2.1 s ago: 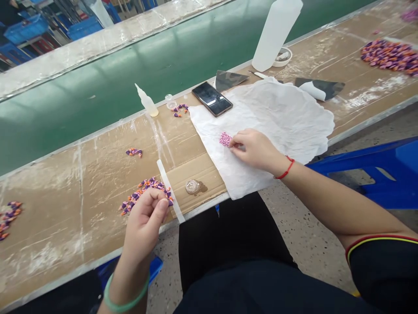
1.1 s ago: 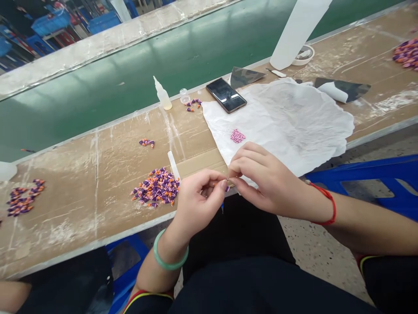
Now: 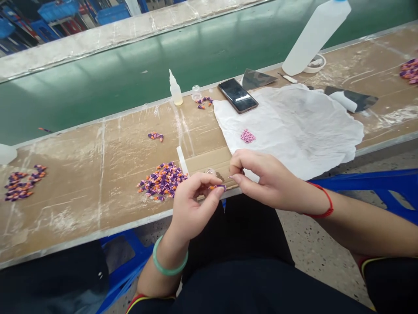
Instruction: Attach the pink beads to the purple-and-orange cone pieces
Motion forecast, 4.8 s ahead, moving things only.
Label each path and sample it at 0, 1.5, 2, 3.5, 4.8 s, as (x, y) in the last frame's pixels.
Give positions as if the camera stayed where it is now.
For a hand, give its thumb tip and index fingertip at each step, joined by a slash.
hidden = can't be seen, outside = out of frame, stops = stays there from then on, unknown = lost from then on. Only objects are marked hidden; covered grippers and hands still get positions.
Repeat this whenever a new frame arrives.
purple-and-orange cone piece: (219, 187) (195, 189) (202, 193) (192, 193) (206, 198)
left hand: (222, 187)/(222, 187) (198, 191)/(192, 191) (206, 197)/(201, 194) (195, 196)/(191, 194) (208, 203)/(203, 199)
right hand: (237, 176)/(240, 183) (212, 173)/(221, 176) (207, 190)/(217, 193) (216, 175)/(223, 177) (214, 195)/(221, 203)

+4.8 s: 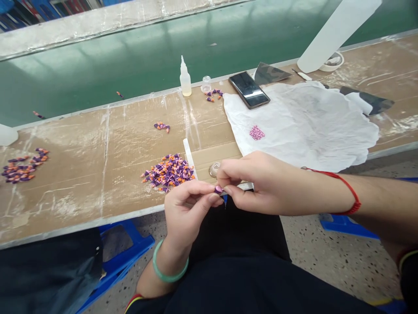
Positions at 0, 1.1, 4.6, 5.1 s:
purple-and-orange cone piece: (217, 189) (218, 187) (148, 164) (148, 164)
left hand: (220, 194)/(214, 191) (222, 192)/(214, 190) (149, 132)/(148, 135) (149, 137)/(151, 136)

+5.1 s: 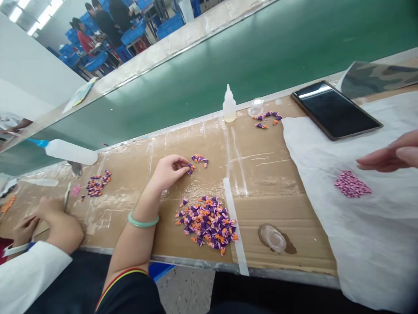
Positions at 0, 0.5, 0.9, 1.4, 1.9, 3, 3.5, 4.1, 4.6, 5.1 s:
purple-and-orange cone piece: hidden hidden hidden hidden hidden hidden hidden hidden (191, 237) (227, 299)
purple-and-orange cone piece: hidden hidden hidden hidden hidden hidden hidden (180, 161) (186, 173) (186, 173)
left hand: (188, 169)/(189, 166) (192, 169)/(194, 167) (194, 170)/(196, 170) (192, 171)/(195, 169) (194, 170)/(195, 168) (150, 145)/(149, 148) (140, 137)/(139, 134) (183, 160)/(181, 159) (195, 234)/(184, 224) (227, 292)/(221, 291)

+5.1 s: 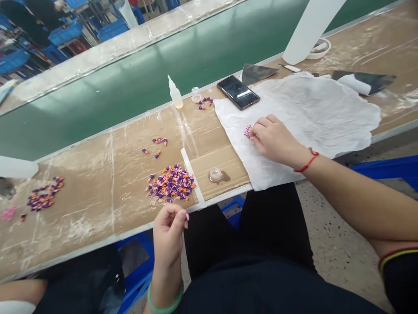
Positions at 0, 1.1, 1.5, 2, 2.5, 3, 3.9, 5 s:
purple-and-orange cone piece: (187, 218) (257, 207) (252, 205) (251, 202) (251, 198) (249, 204) (250, 203) (213, 204)
left hand: (184, 210)/(184, 219) (260, 194)/(250, 181) (257, 190)/(252, 180) (257, 181)/(250, 184) (253, 185)/(247, 193) (265, 193)/(248, 200) (255, 191)/(247, 201) (221, 201)/(216, 203)
right hand: (246, 139)/(252, 143) (254, 180)/(252, 183) (257, 176)/(256, 182) (255, 178)/(252, 180) (256, 181)/(256, 182) (260, 191)/(267, 199) (259, 190)/(261, 197) (231, 179)/(237, 183)

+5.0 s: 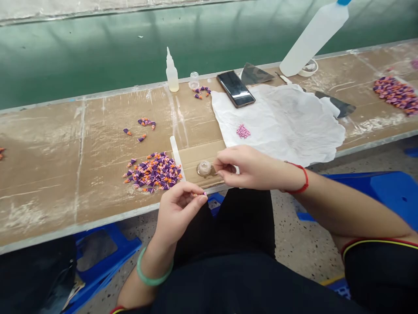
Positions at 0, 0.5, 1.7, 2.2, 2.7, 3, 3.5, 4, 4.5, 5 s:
purple-and-orange cone piece: (201, 195) (194, 197) (209, 193) (212, 194) (211, 193) (210, 192) (199, 179) hidden hidden hidden
left hand: (211, 194)/(204, 195) (202, 198)/(197, 199) (214, 199)/(207, 194) (216, 200)/(209, 194) (214, 199)/(207, 195) (214, 197)/(207, 193) (205, 183)/(198, 180) (142, 141)/(142, 138) (142, 143)/(143, 145) (144, 139)/(143, 140)
right hand: (222, 173)/(228, 177) (206, 167)/(215, 171) (219, 190)/(226, 195) (222, 195)/(230, 199) (217, 194)/(221, 204) (219, 190)/(222, 201) (229, 171)/(225, 175) (245, 150)/(245, 154) (259, 140)/(256, 142) (245, 136)/(241, 140)

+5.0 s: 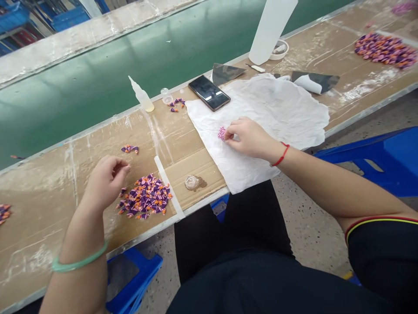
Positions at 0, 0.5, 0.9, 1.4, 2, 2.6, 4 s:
purple-and-orange cone piece: hidden hidden (143, 182) (176, 199) (205, 201) (196, 192) (183, 206)
left hand: (129, 168)/(128, 170) (139, 173)/(136, 171) (145, 183)/(140, 182) (179, 191)/(178, 196) (207, 196)/(205, 183) (194, 184)/(199, 188) (190, 195)/(185, 196)
right hand: (227, 139)/(225, 143) (227, 142)/(226, 145) (224, 143)/(227, 146) (204, 165)/(208, 170) (199, 180)/(198, 177) (191, 180)/(194, 182) (201, 193)/(204, 199)

